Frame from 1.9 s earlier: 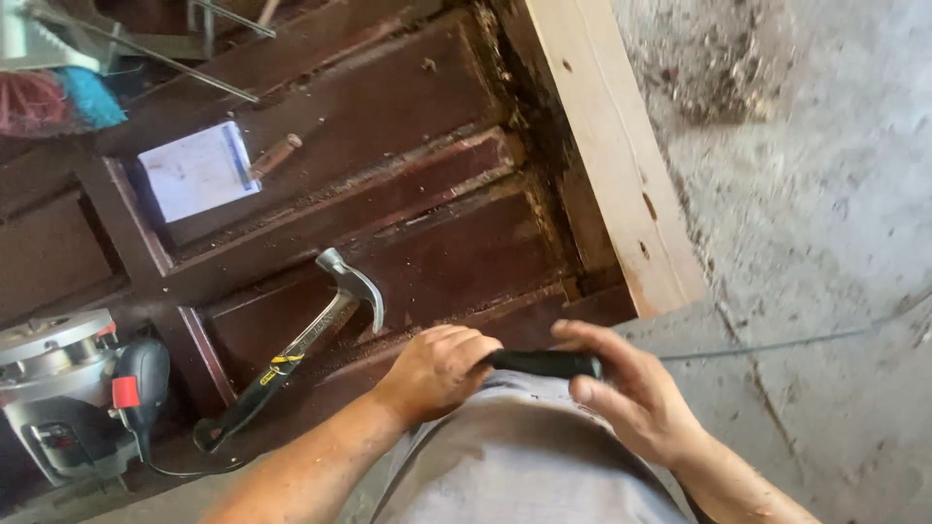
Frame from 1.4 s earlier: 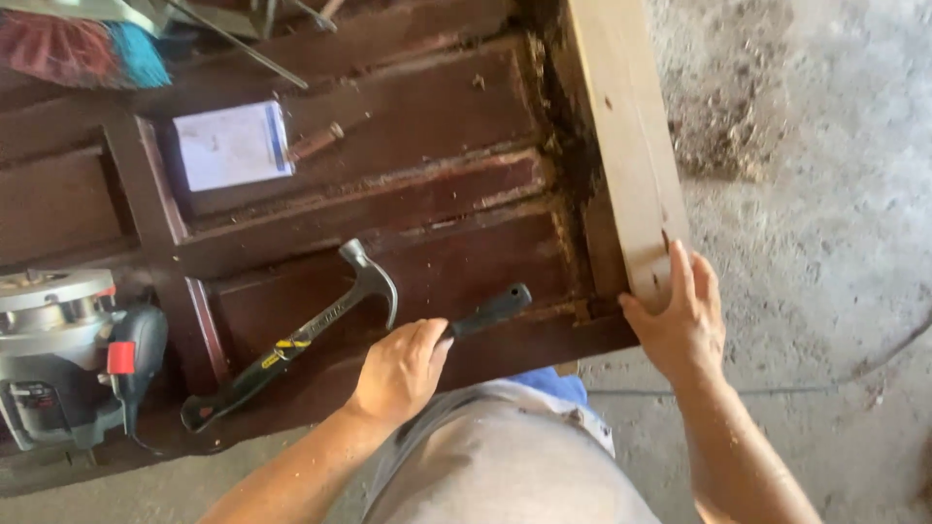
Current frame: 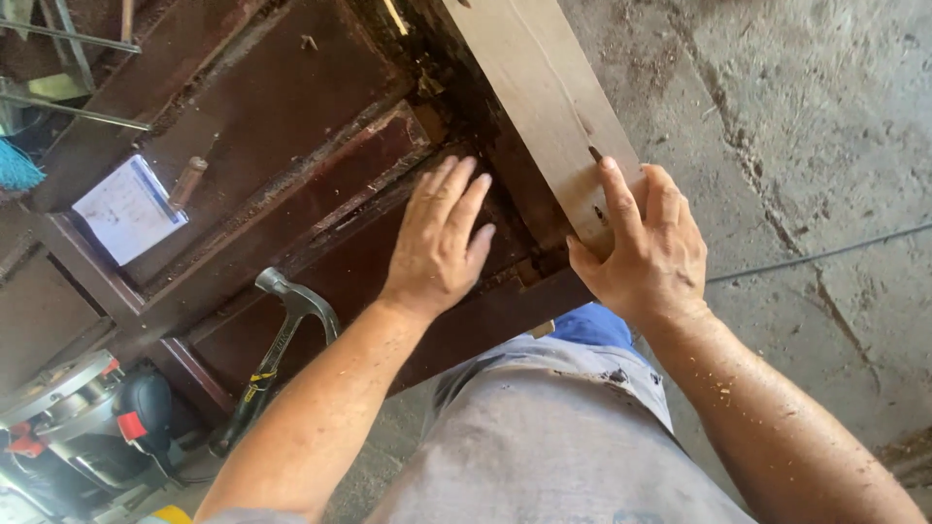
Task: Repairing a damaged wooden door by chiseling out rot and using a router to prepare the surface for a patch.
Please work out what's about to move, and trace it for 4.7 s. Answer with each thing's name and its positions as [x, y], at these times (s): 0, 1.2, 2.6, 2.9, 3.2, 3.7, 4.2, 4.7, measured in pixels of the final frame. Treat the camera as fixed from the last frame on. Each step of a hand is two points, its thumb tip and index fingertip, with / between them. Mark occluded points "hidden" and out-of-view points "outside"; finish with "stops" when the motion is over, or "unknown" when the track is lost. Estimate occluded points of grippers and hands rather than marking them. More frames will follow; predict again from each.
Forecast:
pale wooden plank: [527, 65] [530, 102] [537, 108] [514, 65] outside [375, 22] [346, 10] [333, 6]
left hand: [493, 229]/[490, 182] [491, 206]/[489, 230] [512, 238]/[510, 236] [440, 285]/[438, 286] [395, 329]/[392, 331] [371, 348]/[372, 354] [379, 342]/[381, 344] [380, 336]/[379, 339]
right hand: [579, 244]/[608, 162] [577, 244]/[601, 160] [571, 242]/[598, 156] [569, 240]/[596, 158] [567, 258]/[595, 184] [536, 295]/[556, 228] [508, 276]/[523, 205] [498, 273]/[511, 208]

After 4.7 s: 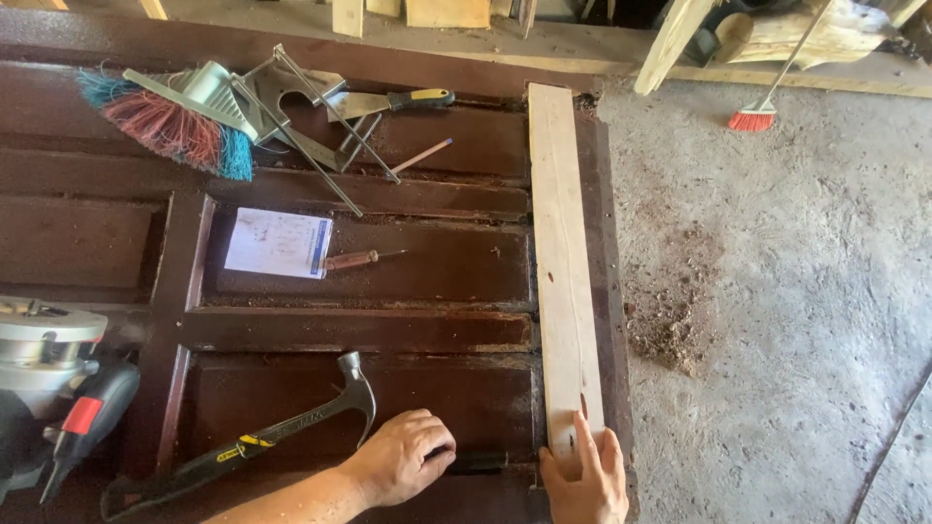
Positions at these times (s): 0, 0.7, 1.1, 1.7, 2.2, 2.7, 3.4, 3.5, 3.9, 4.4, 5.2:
pale wooden plank: [562, 262] [557, 252] [561, 258] [572, 278] [578, 321] [589, 316] [572, 357] [568, 362] [568, 361] [578, 346] [580, 340]
left hand: [456, 456]/[445, 458] [458, 452]/[448, 454] [465, 446]/[457, 447] [534, 403]/[541, 375] [563, 406]/[589, 338] [557, 410]/[591, 340] [552, 407]/[581, 336] [551, 407]/[581, 337] [545, 406]/[580, 335] [578, 377]/[582, 307] [592, 358]/[592, 289]
right hand: [546, 455]/[579, 416] [538, 439]/[567, 399] [537, 428]/[564, 393] [553, 470]/[604, 435] [598, 487]/[643, 444] [596, 486]/[644, 441] [554, 491]/[616, 446] [550, 490]/[615, 444] [545, 483]/[609, 437] [566, 481]/[631, 422] [567, 477]/[631, 424]

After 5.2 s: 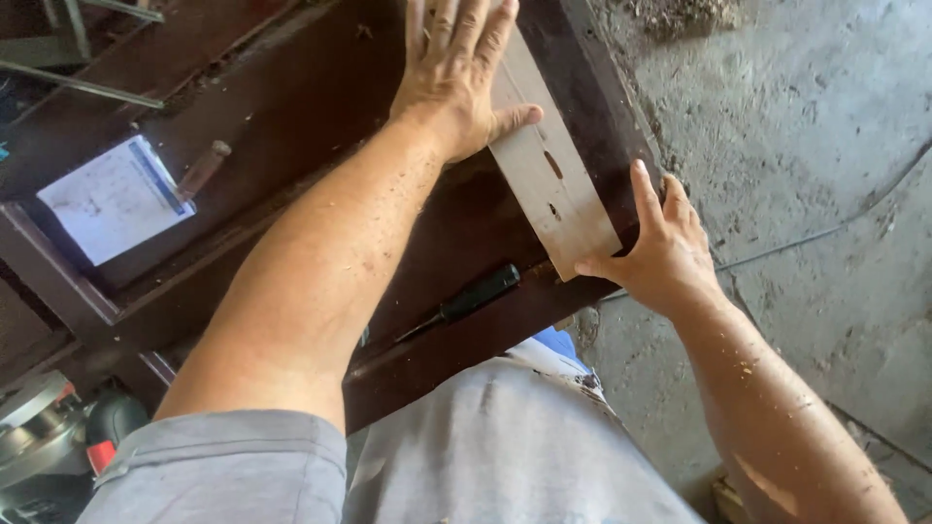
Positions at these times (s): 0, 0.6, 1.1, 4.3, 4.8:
pale wooden plank: [521, 95] outside outside stops
claw hammer with black and yellow grip: [307, 345] [307, 345] [307, 345] [674, 251] [692, 246]
left hand: [547, 110]/outside [488, 98]/[470, 10] [317, 439]/[272, 431] [708, 334]/[690, 342] [707, 334]/[696, 349]
right hand: [578, 266]/[638, 162] [499, 113]/[472, 71] [470, 101]/[446, 60] [346, 7]/outside unknown

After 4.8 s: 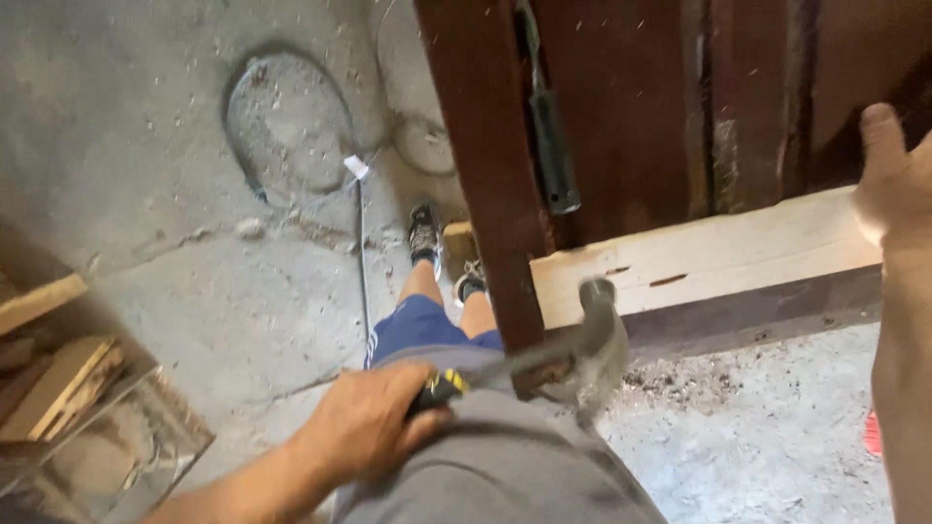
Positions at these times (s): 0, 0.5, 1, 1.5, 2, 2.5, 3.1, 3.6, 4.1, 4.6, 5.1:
claw hammer with black and yellow grip: [481, 374] [518, 355] [606, 293] [664, 306] [613, 337] [606, 327] [606, 311] stops
left hand: [447, 405]/[421, 389] [477, 393]/[471, 362] [571, 340]/[530, 325] [621, 327]/[576, 310] [570, 373]/[540, 354] [563, 362]/[537, 329] [559, 349]/[534, 326] [562, 347]/[549, 320] [564, 353]/[543, 324] [562, 348]/[553, 318] [563, 347]/[539, 321]

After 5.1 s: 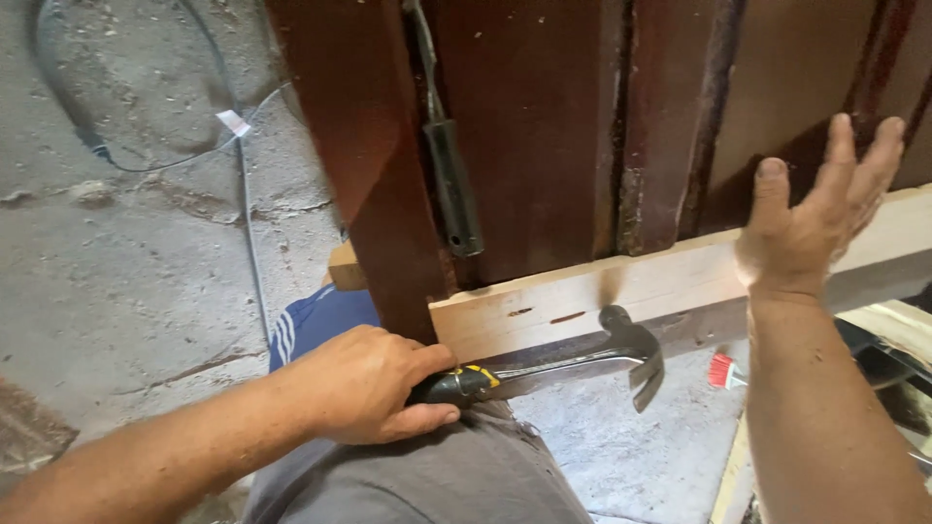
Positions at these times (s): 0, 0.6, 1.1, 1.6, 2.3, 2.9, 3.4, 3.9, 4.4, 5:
claw hammer with black and yellow grip: [497, 376] [501, 372] [498, 383] [477, 328] outside outside outside outside hidden hidden
small brown-handled screwdriver: hidden hidden hidden hidden outside outside outside [688, 103] [561, 289] [579, 273]
left hand: [454, 417]/[431, 379] [454, 416]/[444, 376] [451, 426]/[450, 380] [429, 401]/[435, 348] [456, 92]/[449, 15] outside outside [870, 69]/[911, 45] [583, 331]/[596, 305] [595, 324]/[610, 288]
right hand: [770, 163]/[839, 116] [773, 164]/[837, 119] [778, 168]/[843, 118] [776, 168]/[843, 120] [792, 171]/[861, 124] [786, 171]/[860, 128] [809, 173]/[866, 129] [815, 171]/[847, 121] [785, 162]/[840, 121] [787, 165]/[841, 120]

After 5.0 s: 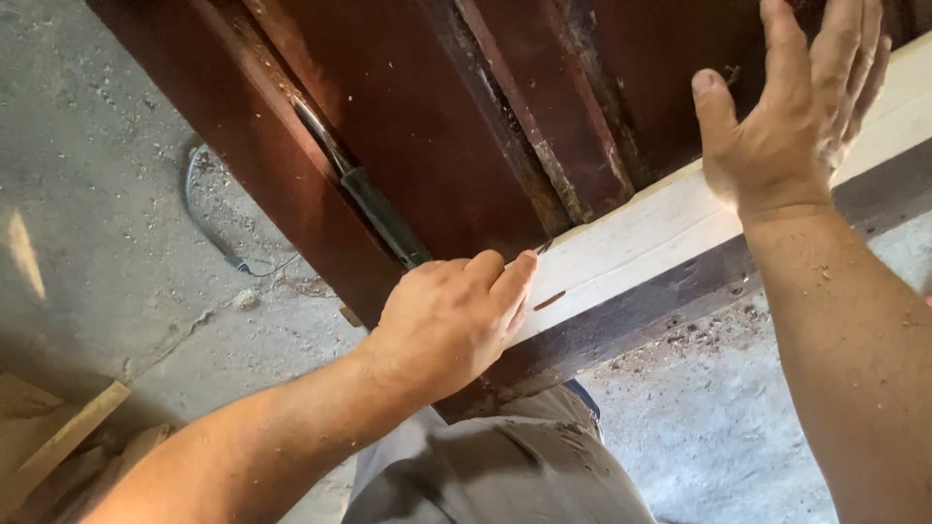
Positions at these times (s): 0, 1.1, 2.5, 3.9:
small brown-handled screwdriver: [537, 252] [468, 286] [522, 258] [482, 285]
left hand: [532, 297]/[530, 259] [426, 328]/[430, 325] [510, 300]/[501, 279] [454, 327]/[457, 295]
right hand: [703, 68]/outside [702, 78]/[765, 9] [698, 68]/outside unknown

